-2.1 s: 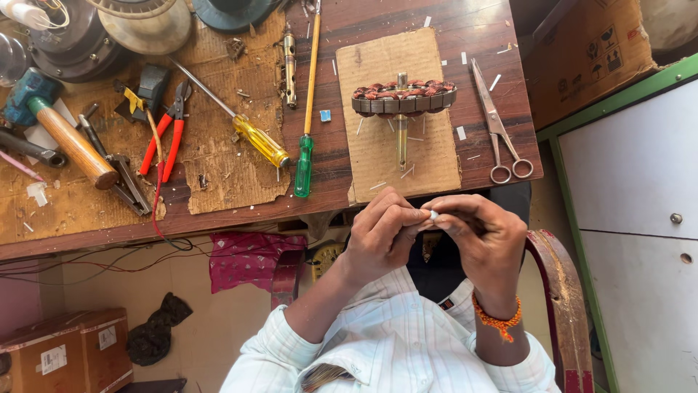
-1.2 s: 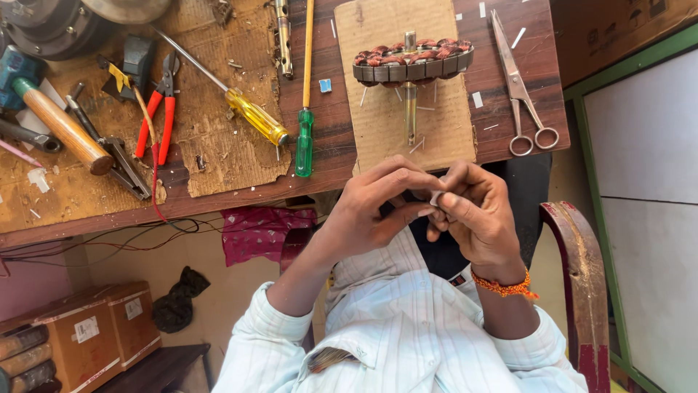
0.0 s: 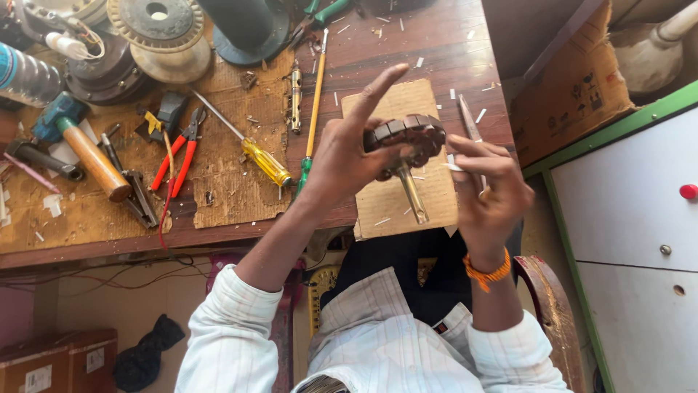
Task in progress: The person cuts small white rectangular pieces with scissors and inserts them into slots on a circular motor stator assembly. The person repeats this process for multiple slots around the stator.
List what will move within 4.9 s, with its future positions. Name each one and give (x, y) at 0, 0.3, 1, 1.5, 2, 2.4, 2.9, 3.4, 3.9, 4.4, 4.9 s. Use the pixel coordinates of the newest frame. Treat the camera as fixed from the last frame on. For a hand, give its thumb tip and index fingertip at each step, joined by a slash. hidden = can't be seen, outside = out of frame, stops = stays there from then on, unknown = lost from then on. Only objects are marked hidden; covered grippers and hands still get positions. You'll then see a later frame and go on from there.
copper-wound motor stator with shaft: (404, 140) (397, 148) (402, 132) (405, 144) (411, 142) (412, 142) (413, 146) (412, 142) (414, 151) (436, 149) (443, 142)
small white insulation paper piece: (453, 166) (440, 162) (412, 152) (418, 174) (429, 141) (434, 137) (436, 142) (423, 137) (434, 153) (447, 154) (446, 147)
left hand: (409, 153)/(391, 64) (407, 163)/(380, 79) (399, 143)/(410, 106) (408, 150)/(416, 114) (417, 150)/(425, 115) (421, 150)/(424, 116) (424, 155)/(425, 119) (426, 150)/(427, 116) (421, 155)/(427, 131) (438, 162)/(438, 139) (439, 159)/(433, 142)
right hand: (453, 161)/(462, 159) (411, 168)/(414, 164) (414, 150)/(426, 149) (425, 162)/(440, 163) (437, 138)/(441, 135) (445, 138)/(445, 128) (448, 140)/(446, 130) (437, 140)/(435, 129) (443, 153)/(447, 144) (457, 152)/(461, 147) (459, 153)/(453, 143)

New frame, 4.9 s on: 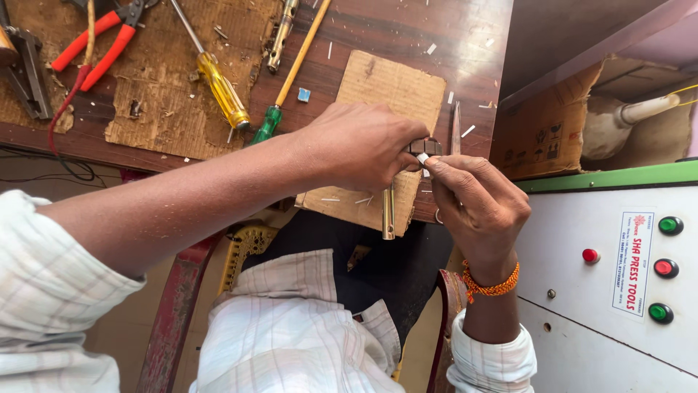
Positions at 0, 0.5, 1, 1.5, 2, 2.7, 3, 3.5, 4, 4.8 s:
copper-wound motor stator with shaft: (420, 150) (430, 149) (440, 134) (438, 141) (419, 151) (434, 158) (437, 159) (411, 192) (430, 161) (416, 163)
small white insulation paper piece: (423, 158) (432, 156) (445, 152) (451, 158) (441, 161) (439, 166) (446, 166) (454, 163) (446, 158) (433, 151)
left hand: (411, 166)/(409, 146) (411, 168)/(409, 147) (425, 169)/(416, 156) (438, 173)/(420, 159) (419, 163)/(429, 139) (422, 174)/(426, 157) (432, 177)/(425, 159) (428, 178)/(424, 166) (432, 160)/(422, 152) (427, 164)/(423, 139)
right hand: (433, 168)/(433, 158) (438, 173)/(439, 158) (449, 166)/(451, 152) (457, 164)/(461, 159) (445, 166)/(456, 159) (441, 182)/(447, 165) (450, 176)/(454, 163) (442, 181)/(459, 165) (456, 158)/(453, 143) (434, 154)/(458, 136)

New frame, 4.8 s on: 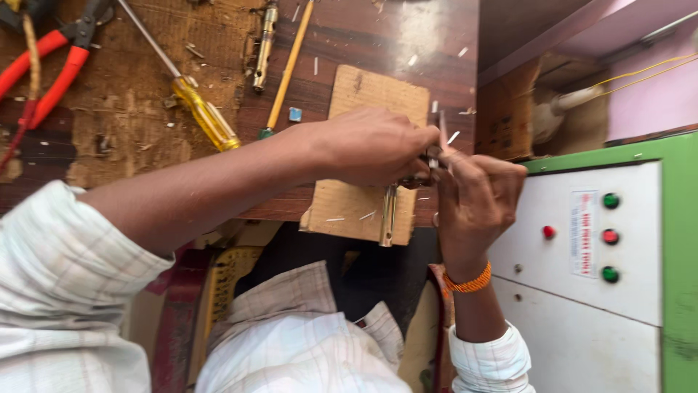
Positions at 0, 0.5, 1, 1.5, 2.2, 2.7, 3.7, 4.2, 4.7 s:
copper-wound motor stator with shaft: (412, 172) (384, 193) (378, 196) (385, 200) (373, 207) (375, 204) (391, 154) (384, 157) (390, 157)
small white insulation paper piece: (433, 163) (389, 207) (387, 216) (392, 220) hidden hidden hidden hidden hidden
left hand: (424, 173)/(416, 149) (387, 214)/(385, 173) (386, 217)/(375, 184) (390, 222)/(383, 188) (377, 246)/(369, 211) (379, 243)/(372, 210) (383, 176)/(404, 145) (374, 177)/(400, 134) (368, 190)/(410, 156)
right hand: (434, 165)/(456, 148) (390, 208)/(406, 174) (386, 213)/(399, 184) (392, 214)/(403, 190) (381, 235)/(391, 202) (386, 226)/(393, 201) (386, 196)/(396, 177) (388, 191)/(386, 176) (401, 187)/(399, 190)

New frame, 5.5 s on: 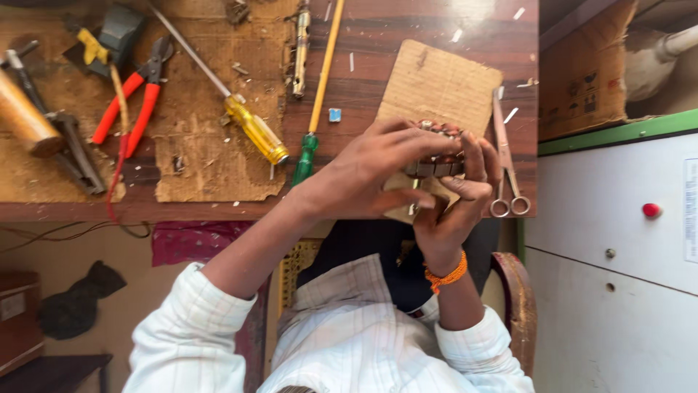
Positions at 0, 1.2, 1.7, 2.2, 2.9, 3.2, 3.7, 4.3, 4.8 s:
steel scissors: (504, 155) (504, 155) (504, 155) (504, 155) (506, 168) (494, 182) (451, 279) (445, 273) (443, 283)
small white insulation paper piece: hidden outside hidden hidden (397, 247) (423, 253) (459, 242) (441, 232) (431, 229)
left hand: (431, 196)/(455, 140) outside outside unknown

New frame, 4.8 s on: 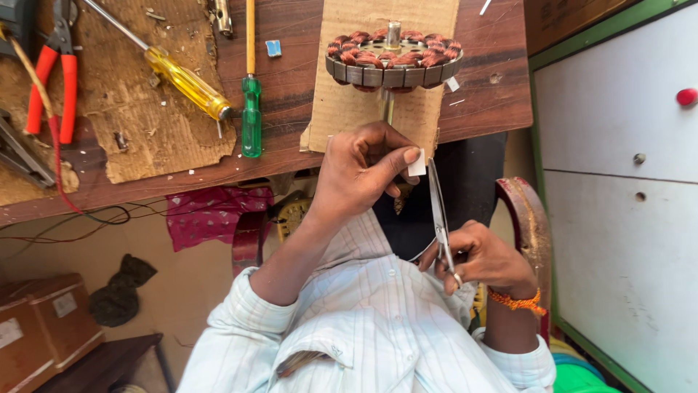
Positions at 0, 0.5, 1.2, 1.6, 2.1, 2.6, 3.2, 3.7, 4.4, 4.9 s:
steel scissors: (440, 222) (424, 213) (423, 218) (427, 217) (519, 199) (507, 173) (500, 174) (494, 177) (499, 174) (417, 215)
small white insulation paper piece: (417, 164) (416, 169) (410, 173) (409, 172) (404, 165) (420, 199) hidden hidden (426, 182) (401, 168)
left hand: (413, 152)/(412, 153) (411, 158)/(410, 157) (412, 163)/(407, 164) (410, 162)/(404, 165) (406, 158)/(408, 153) (414, 205)/(417, 181) (427, 215)/(438, 199) (424, 201)/(442, 191) (422, 180)/(426, 165) (399, 160)/(397, 156)
right hand: (448, 289)/(429, 263) (430, 286)/(398, 237) (420, 291)/(400, 247) (426, 289)/(410, 250) (468, 269)/(447, 226) (427, 203)/(434, 181) (436, 213)/(441, 197) (430, 194)/(444, 180) (433, 218)/(433, 191) (414, 287)/(395, 236)

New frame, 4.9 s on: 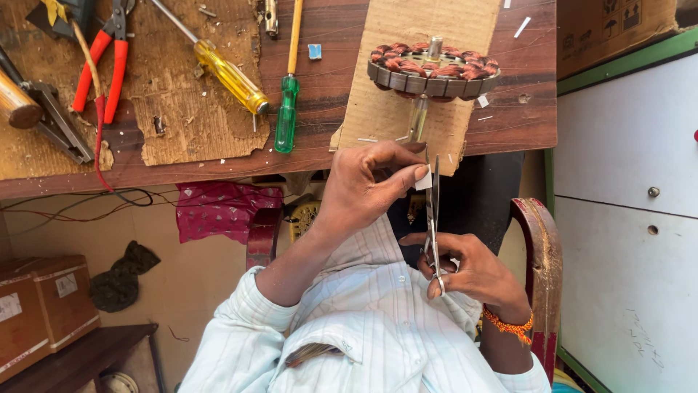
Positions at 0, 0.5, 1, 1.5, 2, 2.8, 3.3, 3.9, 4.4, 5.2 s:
steel scissors: (432, 226) (431, 221) (432, 219) (536, 207) (432, 224) (434, 231) (592, 139) (490, 59) (490, 53) (490, 53)
small white insulation paper piece: (423, 178) (417, 177) (414, 174) (431, 160) (430, 175) (417, 180) (400, 171) (417, 190) (423, 174) hidden
left hand: (422, 170)/(420, 166) (416, 168)/(413, 169) (415, 164)/(410, 167) (414, 159)/(415, 158) (422, 175)/(423, 161) (411, 177)/(410, 172) (386, 176)/(386, 159) (404, 194)/(404, 189) (416, 185)/(416, 179) (440, 188)/(441, 180)
right hand: (423, 297)/(407, 246) (427, 295)/(412, 250) (429, 290)/(416, 249) (469, 274)/(455, 213) (417, 293)/(411, 243) (425, 296)/(424, 273) (556, 187)/(568, 147) (514, 110)/(514, 85) (429, 185)/(434, 176) (448, 185)/(461, 174)

